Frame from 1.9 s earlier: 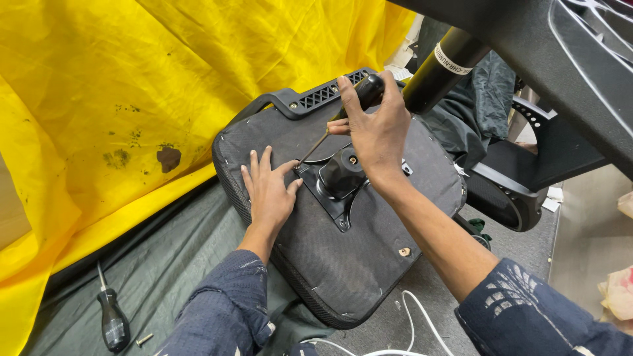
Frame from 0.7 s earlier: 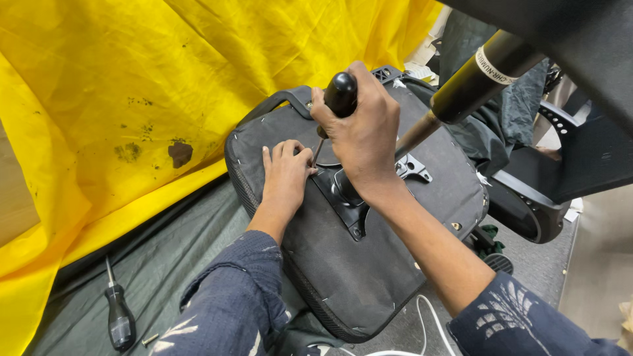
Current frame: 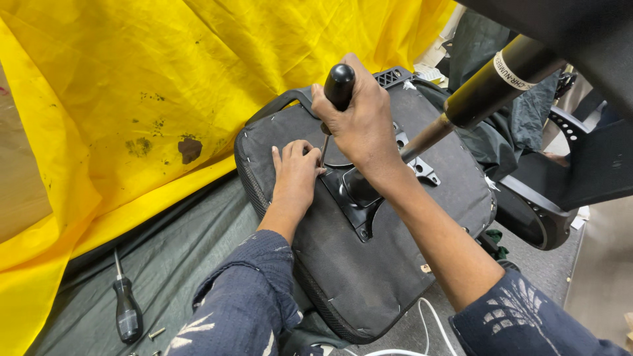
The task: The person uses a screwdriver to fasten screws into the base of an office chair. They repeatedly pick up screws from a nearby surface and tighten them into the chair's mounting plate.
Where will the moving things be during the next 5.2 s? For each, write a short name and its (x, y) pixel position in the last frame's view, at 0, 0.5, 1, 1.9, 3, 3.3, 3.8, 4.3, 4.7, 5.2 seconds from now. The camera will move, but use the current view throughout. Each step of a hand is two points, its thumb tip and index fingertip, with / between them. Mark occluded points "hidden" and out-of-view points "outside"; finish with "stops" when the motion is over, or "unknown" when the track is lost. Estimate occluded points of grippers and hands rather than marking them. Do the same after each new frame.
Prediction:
black-handled screwdriver: (332, 112) (333, 103) (342, 109) (335, 102) (342, 100) (344, 95) (343, 89) (339, 93) (341, 91) (335, 101)
left hand: (323, 172)/(318, 164) (322, 171)/(318, 164) (323, 170)/(317, 162) (322, 168)/(315, 164) (326, 155)/(326, 148) (329, 157)/(320, 151) (331, 155)/(331, 144) (333, 156)/(318, 149) (331, 162)/(321, 151) (323, 172)/(320, 160)
right hand: (309, 87)/(338, 97) (313, 78)/(342, 84) (321, 88)/(345, 96) (321, 107)/(336, 65) (335, 73)/(346, 43) (353, 65)/(359, 36) (344, 58)/(348, 36) (343, 49)/(348, 32) (343, 53)/(351, 31) (326, 65)/(341, 45)

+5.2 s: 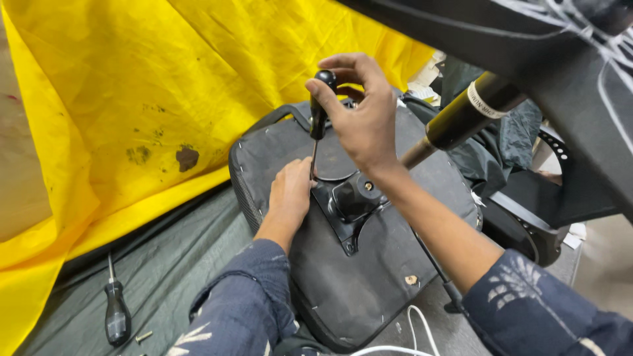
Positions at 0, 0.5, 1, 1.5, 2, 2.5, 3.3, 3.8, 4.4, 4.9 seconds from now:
black-handled screwdriver: (319, 117) (314, 121) (333, 108) (349, 113) (339, 113) (327, 112) (334, 109) (333, 104) (338, 113) (328, 112)
right hand: (312, 84)/(326, 66) (311, 82)/(315, 69) (339, 76)/(347, 55) (358, 77)/(364, 64) (347, 83)/(344, 66) (327, 85)/(330, 61) (312, 94)/(331, 74) (324, 96)/(334, 74) (326, 99)/(351, 72) (312, 100)/(338, 67)

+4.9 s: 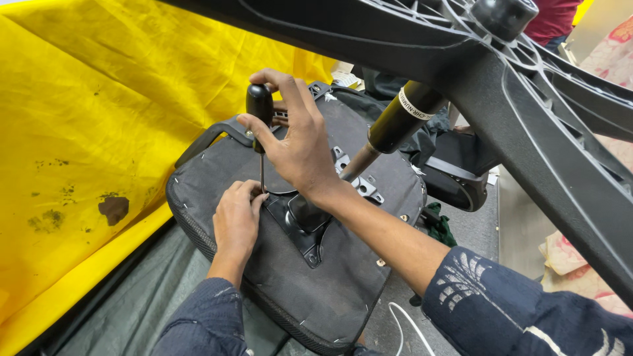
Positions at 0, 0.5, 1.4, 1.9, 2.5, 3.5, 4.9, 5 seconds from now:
black-handled screwdriver: (260, 129) (273, 124) (260, 132) (258, 135) (265, 126) (254, 128) (275, 131) (268, 129)
left hand: (265, 195)/(260, 191) (263, 198)/(259, 190) (260, 203)/(260, 188) (267, 201)/(262, 190) (265, 199)/(262, 191) (268, 198)/(261, 183) (279, 148)/(279, 134) (279, 148)/(270, 131)
right hand: (239, 119)/(258, 80) (266, 92)/(276, 71) (257, 99)/(260, 82) (242, 98)/(250, 81) (263, 89)/(266, 71) (244, 98)/(244, 73) (342, 150)/(343, 164) (342, 152)/(343, 164)

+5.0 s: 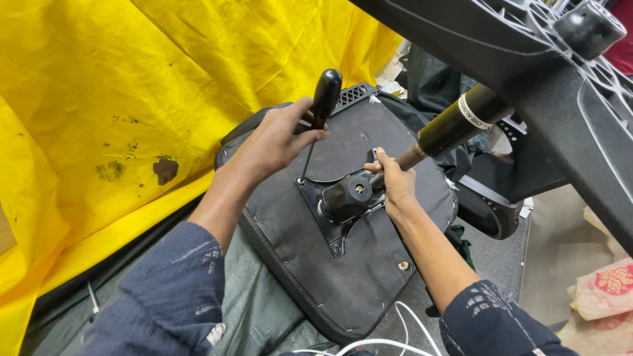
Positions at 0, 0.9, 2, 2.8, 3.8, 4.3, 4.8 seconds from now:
black-handled screwdriver: (319, 115) (316, 130) (309, 120) (277, 155) (290, 104) stops
left hand: (327, 134)/(321, 117) (326, 145)/(327, 132) (325, 131)/(321, 127) (278, 152)/(289, 150) (300, 114)/(292, 91) (307, 120)/(287, 96) (307, 118)/(280, 97)

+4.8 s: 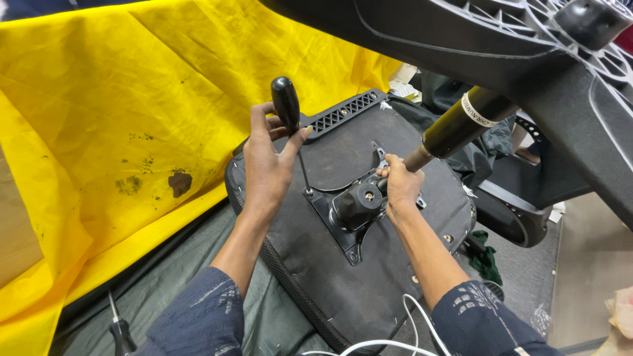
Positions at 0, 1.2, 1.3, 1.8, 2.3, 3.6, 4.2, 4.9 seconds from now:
black-handled screwdriver: (292, 122) (296, 127) (294, 126) (310, 121) (316, 122) (322, 128) (311, 127) (311, 123)
left hand: (310, 131)/(284, 111) (319, 135)/(293, 111) (320, 135)/(293, 118) (317, 135)/(316, 124) (332, 135)/(317, 116) (337, 147)/(318, 136) (328, 146)/(317, 137) (326, 141)/(316, 126)

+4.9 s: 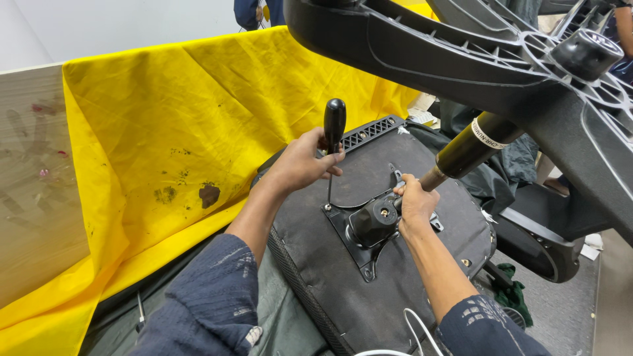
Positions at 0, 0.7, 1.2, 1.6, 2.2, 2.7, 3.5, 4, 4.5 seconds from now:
black-handled screwdriver: (332, 140) (323, 139) (306, 146) (313, 144) (310, 146) (294, 174) (324, 158) (338, 142) (352, 154)
left hand: (345, 157)/(336, 144) (335, 150)/(327, 137) (324, 150)/(307, 146) (329, 150)/(312, 146) (328, 152)/(311, 148) (316, 178)/(298, 176) (331, 168)/(332, 156) (353, 153)/(342, 144) (359, 171)/(342, 157)

